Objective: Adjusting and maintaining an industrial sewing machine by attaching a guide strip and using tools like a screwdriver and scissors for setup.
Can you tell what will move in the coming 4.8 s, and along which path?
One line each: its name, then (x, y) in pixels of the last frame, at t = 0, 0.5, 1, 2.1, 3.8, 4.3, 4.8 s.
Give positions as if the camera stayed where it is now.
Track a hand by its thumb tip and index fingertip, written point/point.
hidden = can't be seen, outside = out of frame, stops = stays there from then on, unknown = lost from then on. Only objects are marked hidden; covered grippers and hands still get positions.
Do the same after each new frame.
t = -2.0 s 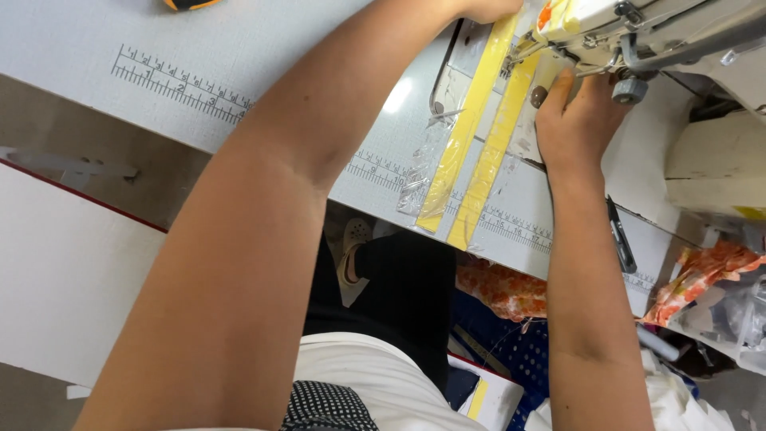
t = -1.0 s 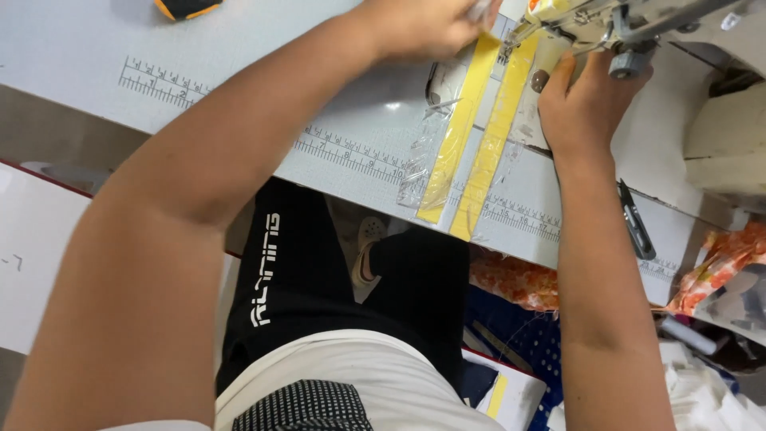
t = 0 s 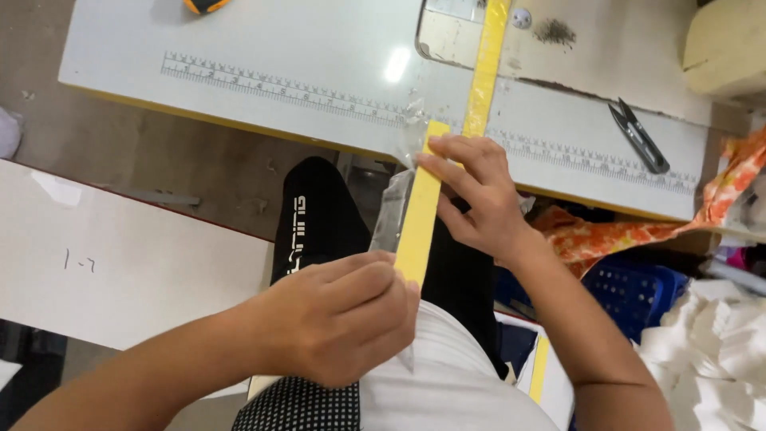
yellow guide strip with clear tape: (415, 233) (326, 256) (668, 105) (657, 88) (645, 82) stops
yellow guide strip with clear tape: (487, 66) (487, 66) (487, 66) (487, 66) (482, 65) (480, 62) (484, 8)
left hand: (415, 305)/(403, 307) (266, 354)/(284, 339) unknown
right hand: (442, 190)/(421, 163) (435, 251)/(421, 231) (739, 180)/(756, 157) (700, 160)/(704, 136) outside (536, 1)/outside outside

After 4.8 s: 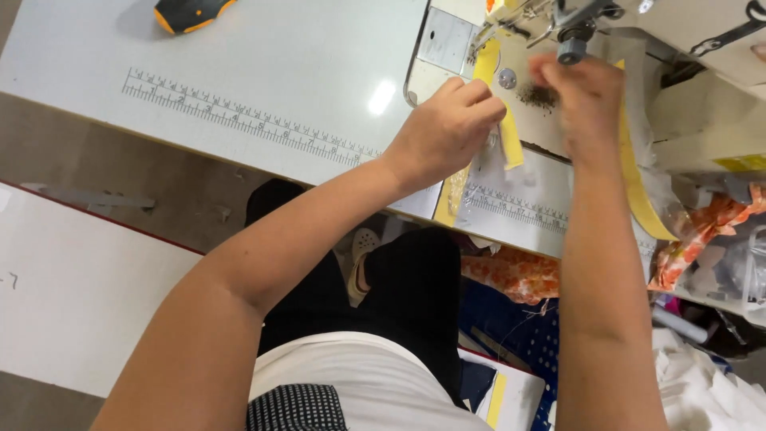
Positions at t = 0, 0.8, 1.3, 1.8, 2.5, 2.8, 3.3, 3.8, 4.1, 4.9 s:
yellow guide strip with clear tape: (482, 72) (482, 69) (488, 103) (481, 216) (461, 384) (530, 337) (460, 251) (453, 229) (464, 225) (481, 246)
left hand: (488, 114)/(488, 124) (468, 116)/(488, 127) (476, 115)/(499, 78) (487, 230)/(490, 223) outside/(463, 427) (510, 411)/(504, 396) (469, 228)/(485, 220) (456, 219)/(471, 178) (457, 221)/(477, 182) (489, 231)/(505, 193)
right hand: (548, 69)/(527, 69) (495, 43)/(512, 55) (516, 105)/(525, 108) (565, 230)/(565, 204) (456, 366)/(441, 320) (482, 334)/(481, 324) (465, 312)/(459, 287) (469, 340)/(464, 320) (491, 341)/(488, 319) (458, 334)/(482, 298)

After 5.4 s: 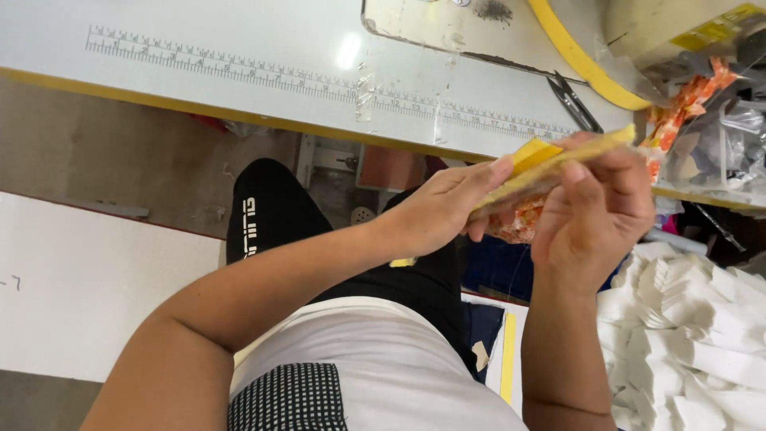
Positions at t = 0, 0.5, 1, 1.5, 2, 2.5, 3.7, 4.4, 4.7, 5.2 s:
yellow guide strip with clear tape: (509, 188) (501, 188) (457, 132) (440, 119) (424, 106) (426, 101) (463, 137) (440, 114) (437, 119) (464, 126)
left hand: (506, 158)/(525, 197) (503, 155)/(518, 214) (449, 68)/(515, 70) (430, 62)/(450, 27) (421, 73)/(424, 29) (416, 61)/(430, 23) (456, 140)/(489, 113) (441, 122)/(458, 76) (448, 123)/(461, 79) (462, 144)/(473, 134)
right hand: (560, 170)/(570, 149) (553, 159)/(570, 163) (443, 224)/(447, 201) (441, 214)/(470, 164) (456, 186)/(452, 159) (461, 190)/(457, 170) (447, 213)/(430, 203) (443, 224)/(436, 214) (460, 219)/(452, 223) (465, 239)/(463, 212)

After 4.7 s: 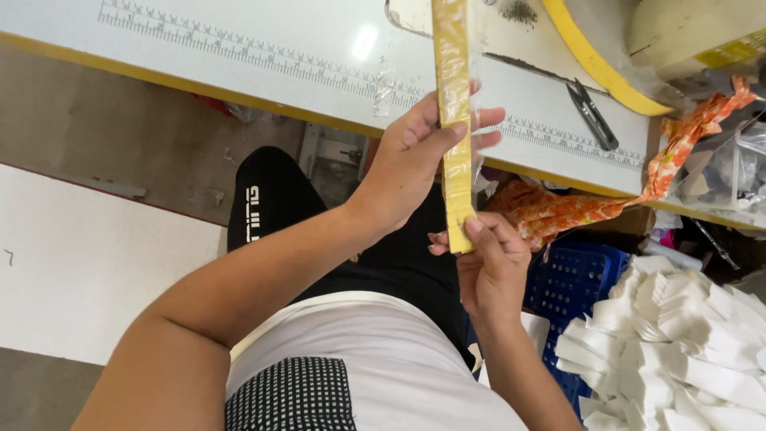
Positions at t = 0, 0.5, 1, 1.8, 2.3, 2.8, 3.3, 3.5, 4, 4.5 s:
yellow guide strip with clear tape: (582, 50) (582, 50) (582, 50) (582, 50) (583, 56) (482, 88) (469, 95) (468, 92) (471, 115) (471, 115)
yellow guide strip with clear tape: (455, 120) (481, 128) (488, 197) (436, 231) (420, 125) (379, 125) (391, 116) (410, 109) (511, 161) (642, 135)
left hand: (468, 125)/(483, 81) (479, 148)/(490, 137) (476, 201)/(484, 200) (434, 231)/(442, 240) (421, 127)/(434, 129) (382, 122)/(392, 125) (395, 114)/(403, 105) (414, 108)/(422, 100) (524, 5)/(522, 30) (653, 11)/(654, 18)
right hand: (469, 223)/(461, 227) (472, 243)/(471, 215) (615, 203)/(590, 172) (559, 201)/(559, 196) (631, 80)/(622, 86) (484, 121)/(500, 119) (438, 150)/(469, 106) (462, 133)/(478, 109) (516, 205)/(511, 224) (643, 183)/(654, 184)

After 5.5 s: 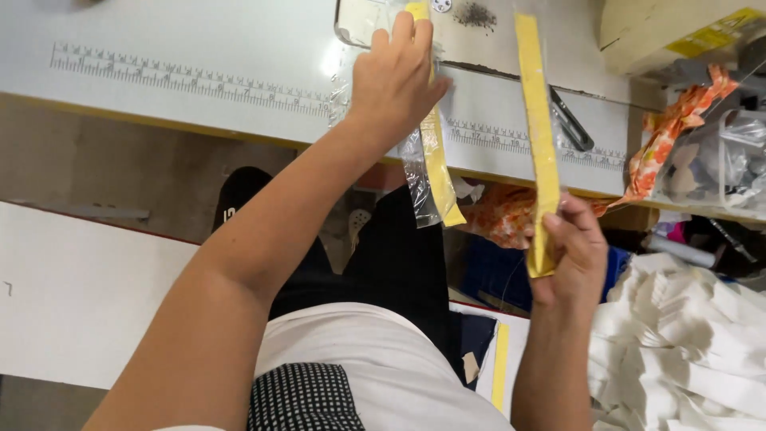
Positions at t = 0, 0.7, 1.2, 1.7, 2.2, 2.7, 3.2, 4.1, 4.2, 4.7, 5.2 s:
yellow guide strip with clear tape: (430, 120) (427, 114) (428, 113) (402, 167) (395, 201) (396, 191) (401, 160) (389, 177) (391, 176) (437, 145) (414, 180)
yellow guide strip with clear tape: (541, 144) (510, 139) (502, 144) (542, 127) (433, 170) (428, 167) (423, 165) (433, 168) (430, 179) (453, 159) (428, 180)
left hand: (457, 83)/(418, 47) (374, 9)/(386, 5) (428, 9)/(430, 15) (428, 33)/(440, 50) (426, 27)/(450, 49) (423, 22)/(441, 32) (417, 15)/(448, 28) (387, 0)/(453, 36) (393, 1)/(454, 47) (368, 102)/(459, 96) (431, 182)/(443, 122)
right hand: (545, 221)/(558, 205) (506, 208)/(517, 195) (504, 207)/(513, 194) (508, 252)/(521, 233) (436, 262)/(449, 238) (429, 257)/(440, 233) (419, 251)/(420, 230) (445, 238)/(457, 172) (436, 237)/(426, 191) (430, 225)/(444, 216) (427, 222)/(434, 216)

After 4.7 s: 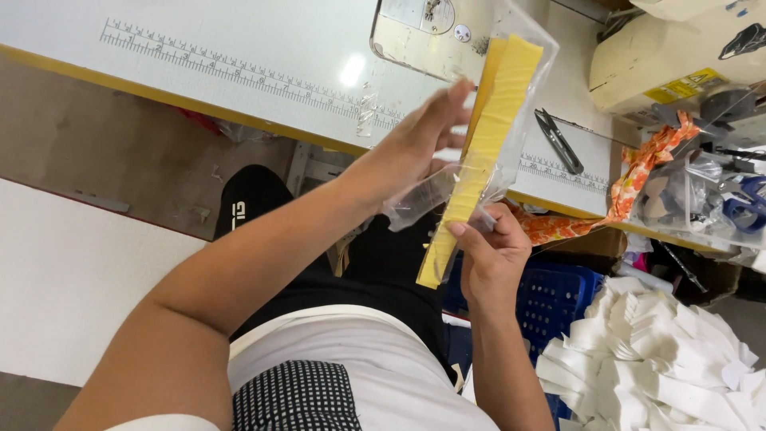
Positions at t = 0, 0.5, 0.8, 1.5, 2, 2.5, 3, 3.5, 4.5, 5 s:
yellow guide strip with clear tape: (469, 150) (444, 180) (431, 193) (452, 196) (502, 286) (509, 299) (501, 306) (499, 388) (488, 398) (488, 398)
yellow guide strip with clear tape: (481, 164) (455, 182) (434, 193) (456, 196) (506, 288) (510, 301) (503, 308) (500, 389) (489, 399) (489, 399)
left hand: (454, 92)/(496, 108) (464, 181)/(476, 130) (451, 97)/(465, 97) (495, 93)/(508, 105) (530, 162)/(530, 153) (530, 299)/(518, 306) (534, 300)/(521, 304) (481, 313)/(483, 304) outside/(409, 430) (250, 224)/(276, 210)
right hand: (454, 223)/(468, 216) (446, 222)/(453, 217) (426, 234)/(437, 228) (445, 252)/(451, 244) (506, 339)/(513, 327) (504, 354)/(512, 346) (483, 387)/(491, 376) outside outside (547, 381)/(545, 364)

